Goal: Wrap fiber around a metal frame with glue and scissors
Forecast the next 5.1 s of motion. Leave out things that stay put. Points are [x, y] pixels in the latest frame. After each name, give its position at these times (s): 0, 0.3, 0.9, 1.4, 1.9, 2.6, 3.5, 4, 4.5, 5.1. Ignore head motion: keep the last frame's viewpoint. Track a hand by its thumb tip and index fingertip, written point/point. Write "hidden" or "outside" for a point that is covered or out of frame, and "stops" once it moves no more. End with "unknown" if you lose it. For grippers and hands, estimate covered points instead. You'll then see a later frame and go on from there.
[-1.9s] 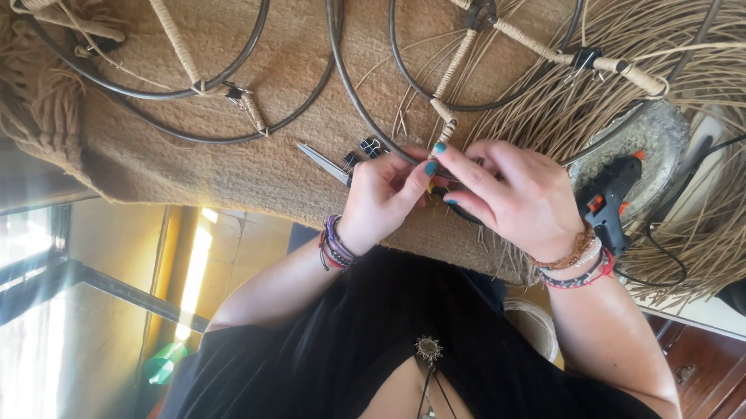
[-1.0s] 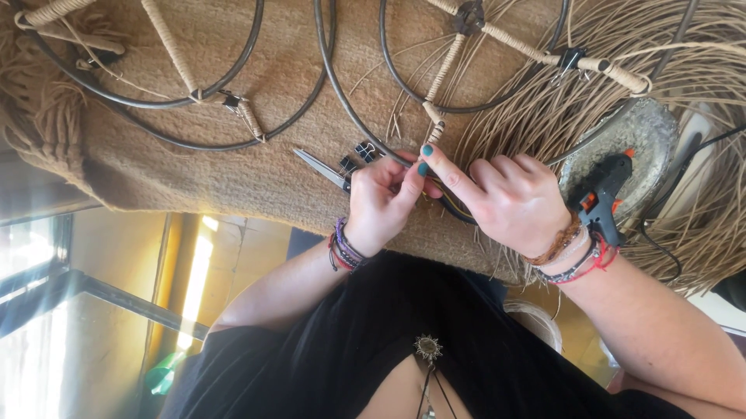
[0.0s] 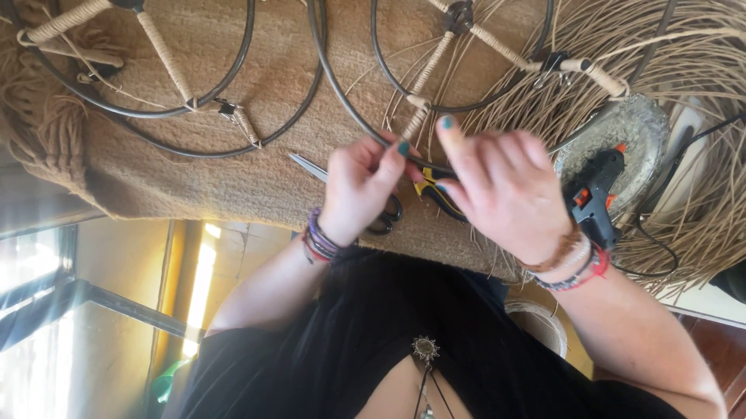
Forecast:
metal ring frame with fiber-wrapped spokes: [459, 17] [462, 10] outside [462, 9] [459, 10] [464, 14] [477, 1] [454, 11] [454, 26] [452, 24]
black binder clip: [554, 64] [554, 64] [554, 64] [554, 64] [554, 64] [554, 64] [528, 155] [517, 196] [481, 190] [462, 171]
loose tan fiber strand: [653, 43] [653, 43] [546, 106] [472, 179] [477, 188] [477, 188] [477, 188] [477, 188] [412, 253] [399, 222]
left hand: [402, 148]/[411, 156] [317, 40]/[367, 44] outside/[353, 28] outside/[335, 38] outside/[333, 28] [460, 197]/[460, 165] [493, 136]/[481, 121] [488, 111]/[474, 98] [467, 129]/[451, 124] [458, 130]/[451, 139]
right hand: [431, 171]/[448, 118] [557, 179]/[559, 153] [538, 136]/[551, 123] [485, 171]/[488, 167] [491, 187]/[500, 170] [465, 172]/[450, 154] [442, 124]/[423, 108] [514, 213]/[498, 216] [493, 198]/[477, 211] [481, 171]/[462, 185]

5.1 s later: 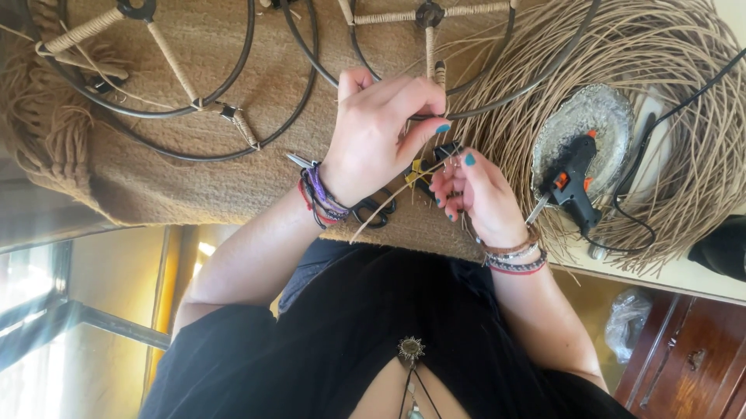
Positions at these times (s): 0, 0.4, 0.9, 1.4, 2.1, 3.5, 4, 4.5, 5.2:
black binder clip: [448, 151] [442, 155] [436, 159] [429, 163] hidden hidden hidden hidden hidden
black-handled scissors: [359, 203] [359, 203] [359, 203] [359, 203] [359, 203] [359, 203] [359, 203] [359, 203] [412, 277]
loose tan fiber strand: [394, 197] [396, 184] [396, 184] [396, 184] [396, 184] [417, 147] [426, 135] [453, 104] [453, 104]
left hand: [442, 109]/[436, 116] [441, 109]/[434, 111] [447, 114]/[423, 92] [447, 100]/[421, 78] [431, 145]/[410, 130] [426, 154]/[403, 149] [419, 149]/[406, 152] [413, 149]/[404, 150] [407, 148]/[398, 153]
right hand: [466, 154]/[449, 171] [473, 151]/[472, 141] [431, 135]/[437, 142] [438, 148]/[437, 150] [468, 137]/[461, 135] [430, 120]/[439, 129] [429, 116]/[441, 125] [378, 208]/[374, 208] [443, 301]/[436, 265]

